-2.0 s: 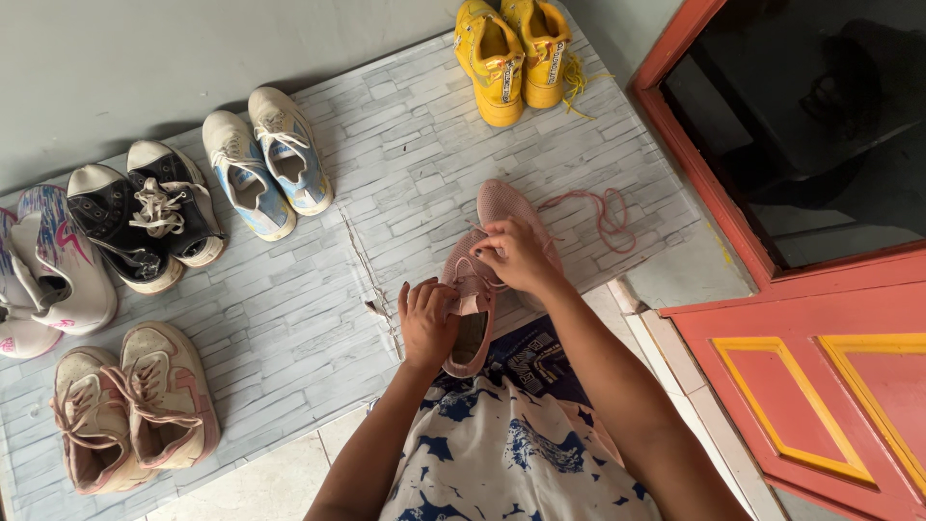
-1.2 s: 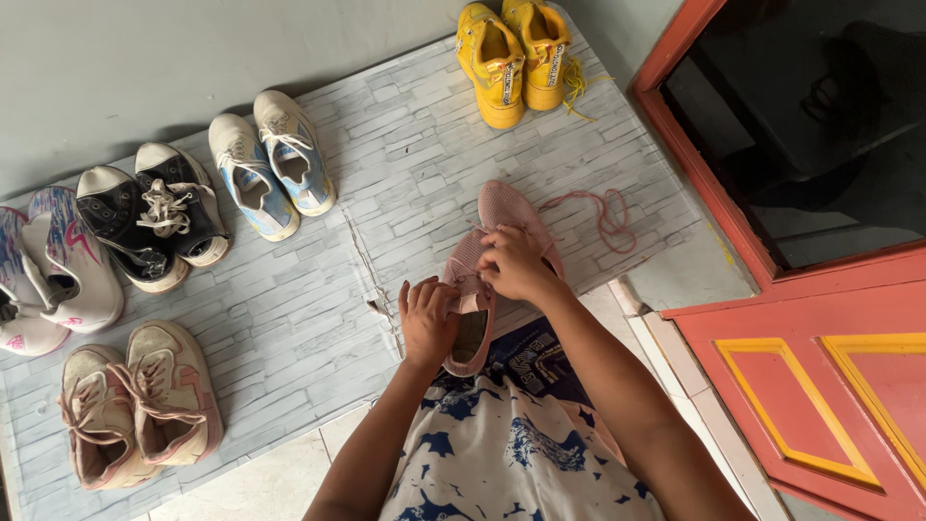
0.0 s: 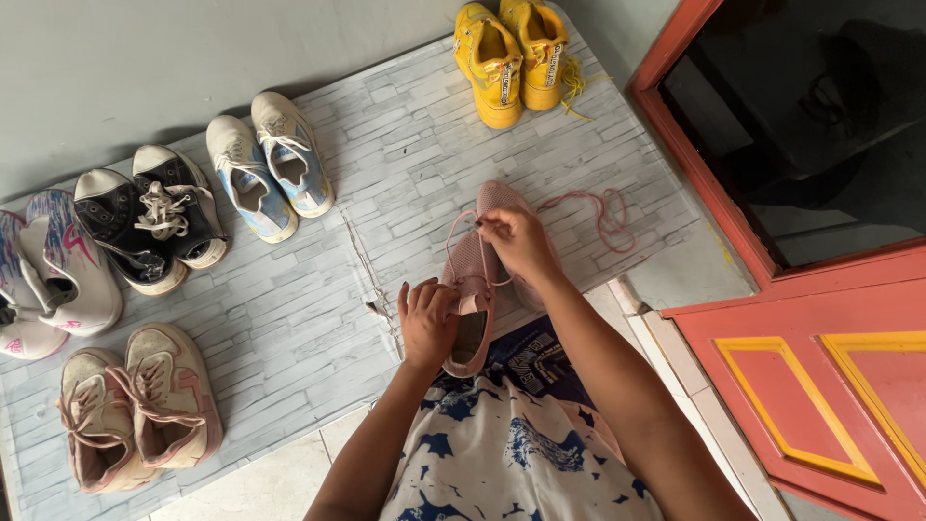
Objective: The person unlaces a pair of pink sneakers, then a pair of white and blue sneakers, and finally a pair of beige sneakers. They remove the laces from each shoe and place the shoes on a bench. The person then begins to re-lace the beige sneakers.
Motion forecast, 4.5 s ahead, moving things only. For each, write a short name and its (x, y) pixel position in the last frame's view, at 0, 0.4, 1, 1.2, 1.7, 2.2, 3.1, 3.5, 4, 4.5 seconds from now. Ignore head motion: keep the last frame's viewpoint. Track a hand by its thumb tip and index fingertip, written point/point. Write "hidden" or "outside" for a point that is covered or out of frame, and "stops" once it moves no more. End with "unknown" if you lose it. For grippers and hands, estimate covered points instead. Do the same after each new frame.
pink shoelace: (466, 239) (475, 267) (472, 253) (470, 243) (462, 230) (469, 248) (492, 258) (459, 269) (474, 260) (489, 237)
right hand: (481, 231)/(481, 226) (480, 279)/(493, 275) (471, 245)/(475, 239) (478, 231)/(478, 223) (473, 280)/(473, 278) (498, 233)/(496, 228) (508, 257)/(493, 254) (493, 269)/(460, 254) (486, 252)/(479, 254) (509, 219)/(497, 213)

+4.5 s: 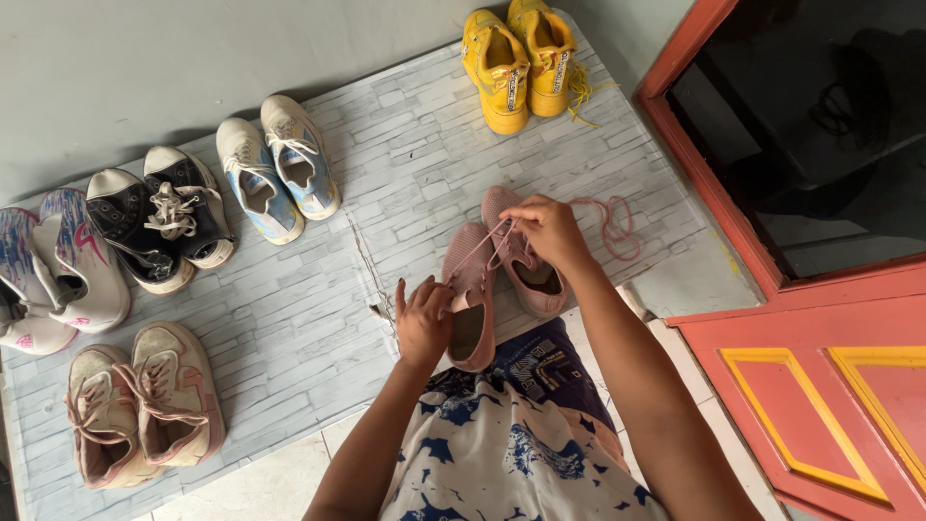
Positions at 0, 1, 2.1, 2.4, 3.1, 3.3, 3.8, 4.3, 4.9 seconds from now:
pink knit sneaker: (469, 297) (459, 298) (458, 299) (457, 300) (456, 293) (454, 276) (415, 181) (414, 114) (411, 108)
pink knit sneaker: (522, 253) (522, 253) (522, 253) (522, 253) (515, 265) (502, 251) (456, 133) (449, 75) (446, 80)
pink shoelace: (495, 239) (515, 232) (615, 183) (604, 220) (589, 215) stops
left hand: (443, 307)/(450, 295) (443, 302)/(443, 292) (444, 304)/(446, 290) (443, 306)/(445, 287) (435, 332)/(427, 306) (438, 316)/(428, 287) (411, 217)/(396, 195) (404, 147)/(395, 126) (408, 138)/(394, 124)
right hand: (515, 221)/(503, 215) (542, 230)/(537, 191) (627, 161)/(627, 153) (607, 200)/(603, 185) (541, 294)/(552, 256) (529, 282)/(536, 247) (490, 185)/(495, 162) (468, 132)/(475, 121) (463, 127)/(471, 115)

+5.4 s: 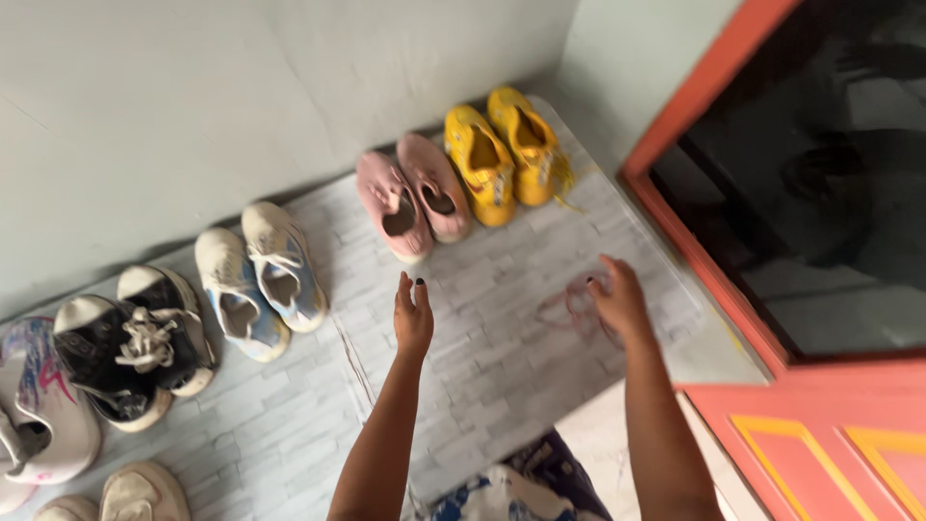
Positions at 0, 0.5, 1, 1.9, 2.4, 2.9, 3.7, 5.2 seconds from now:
pink knit sneaker: (394, 205) (394, 205) (394, 205) (391, 235) (369, 221) stops
pink knit sneaker: (434, 187) (434, 187) (434, 187) (430, 215) (407, 200) stops
pink shoelace: (582, 308) (572, 319) (521, 335) (449, 284) (449, 284) (469, 281) (437, 204) (449, 226)
left hand: (421, 284)/(404, 272) (428, 341)/(410, 322) (417, 337)/(407, 321) (416, 281)/(402, 271) (394, 268)/(384, 256) (411, 295)/(381, 271) (406, 282)/(371, 260) (328, 302)/(310, 279)
right hand: (587, 284)/(601, 254) (569, 332)/(577, 305) (529, 313)/(525, 306) (449, 261)/(451, 243) (433, 251)/(435, 224) (484, 315)/(490, 271) (459, 220)/(461, 200) (406, 258)/(399, 238)

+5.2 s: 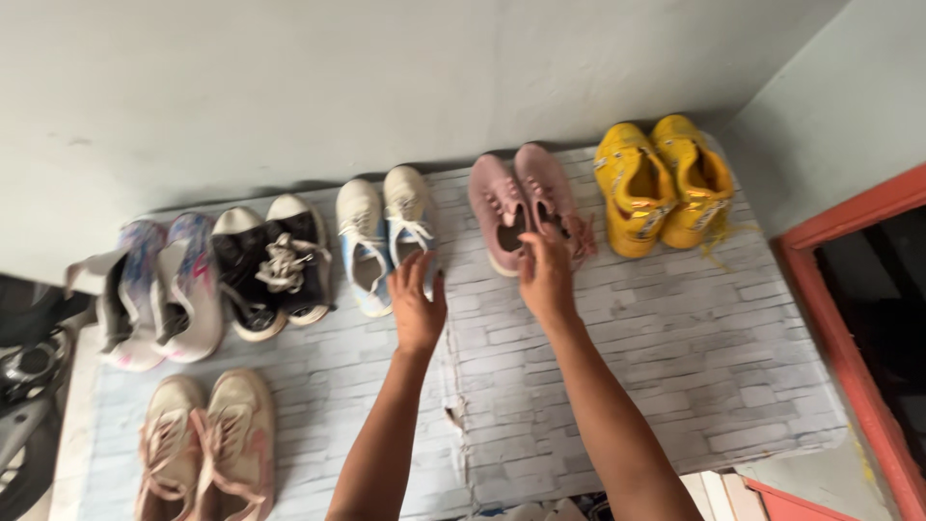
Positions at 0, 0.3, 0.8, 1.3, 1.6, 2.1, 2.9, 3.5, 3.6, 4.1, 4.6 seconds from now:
white and blue sneaker: (365, 246) (365, 246) (382, 288) (482, 417) (492, 451) (497, 457) stops
white and blue sneaker: (409, 229) (409, 229) (430, 273) (542, 417) (549, 443) (551, 431) (546, 426) (546, 426) (545, 426) (549, 414) (547, 418)
white shoelace: (408, 220) (408, 220) (427, 260) (543, 403) (550, 431) (550, 417) (568, 425) (548, 400) stops
left hand: (437, 278)/(429, 252) (391, 306)/(375, 280) (396, 335)/(395, 318) (488, 493)/(495, 483) outside/(515, 517) (500, 496)/(499, 487) (543, 445)/(535, 424) (545, 436)/(541, 420) (545, 438)/(546, 420) (499, 356)/(498, 359) (544, 433)/(542, 422)
right hand: (523, 257)/(524, 236) (444, 293)/(433, 266) (451, 321)/(441, 310) (559, 491)/(553, 482) outside/(570, 507) (590, 459)/(585, 443) (610, 411)/(607, 402) (606, 407)/(603, 380) (592, 419)/(585, 398) (579, 424)/(574, 406) (564, 423)/(563, 413)

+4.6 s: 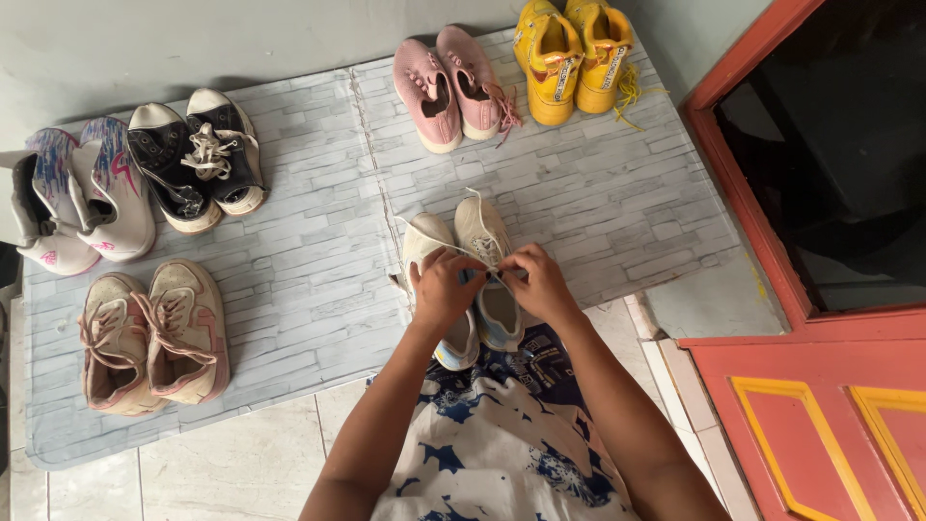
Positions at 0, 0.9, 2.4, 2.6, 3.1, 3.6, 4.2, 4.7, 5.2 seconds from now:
white shoelace: (480, 256) (508, 266) (499, 255) (491, 255) (457, 262) (487, 255) (556, 251) (524, 267) (515, 260)
left hand: (485, 279)/(482, 271) (410, 226)/(413, 218) (493, 270)/(486, 264) (473, 254)/(469, 252) (398, 222)/(385, 210) (478, 284)/(462, 266) (486, 286)/(468, 273) (493, 282)/(477, 262) (485, 276)/(499, 254)
right hand: (503, 276)/(502, 269) (601, 214)/(599, 214) (518, 289)/(533, 276) (517, 290)/(531, 278) (519, 289)/(530, 270) (502, 261)/(506, 250) (617, 207)/(617, 207) (533, 277)/(545, 251) (524, 277)/(530, 273)

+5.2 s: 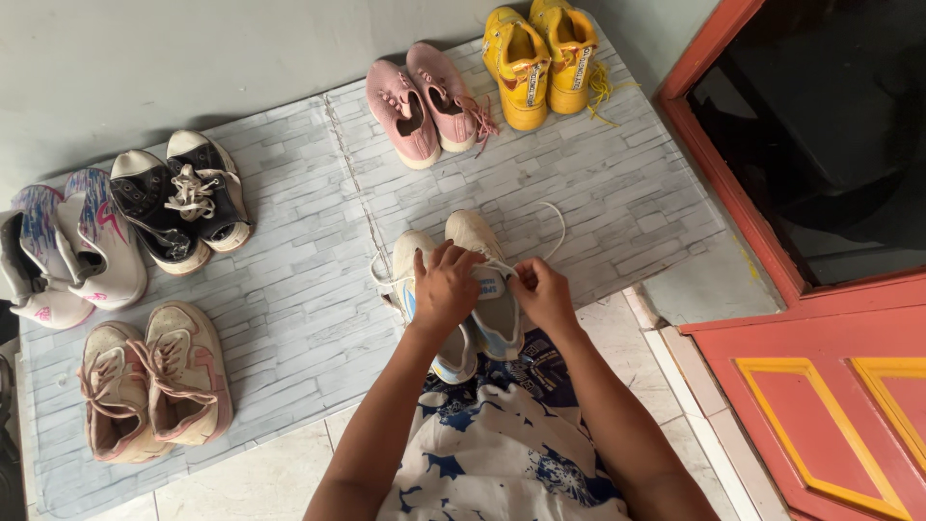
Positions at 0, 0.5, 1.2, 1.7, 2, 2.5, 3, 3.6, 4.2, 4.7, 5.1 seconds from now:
white shoelace: (499, 262) (499, 263) (455, 252) (445, 266) (473, 265) (489, 270) (532, 260) (485, 263) (431, 261) (438, 261) (469, 258)
left hand: (469, 281)/(480, 258) (491, 278)/(489, 263) (410, 223)/(408, 228) (399, 248)/(379, 230) (473, 290)/(452, 281) (468, 291)/(455, 280) (465, 289)/(454, 267) (470, 265)/(468, 260) (376, 206)/(375, 205) (405, 247)/(381, 222) (473, 289)/(457, 286)
right hand: (509, 278)/(515, 274) (507, 279)/(513, 275) (516, 278)/(519, 276) (507, 279)/(508, 261) (502, 284)/(486, 263) (509, 276)/(522, 273) (573, 230)/(579, 216) (502, 298)/(509, 280) (506, 290)/(512, 283) (494, 277)/(487, 254) (488, 285)/(483, 269)

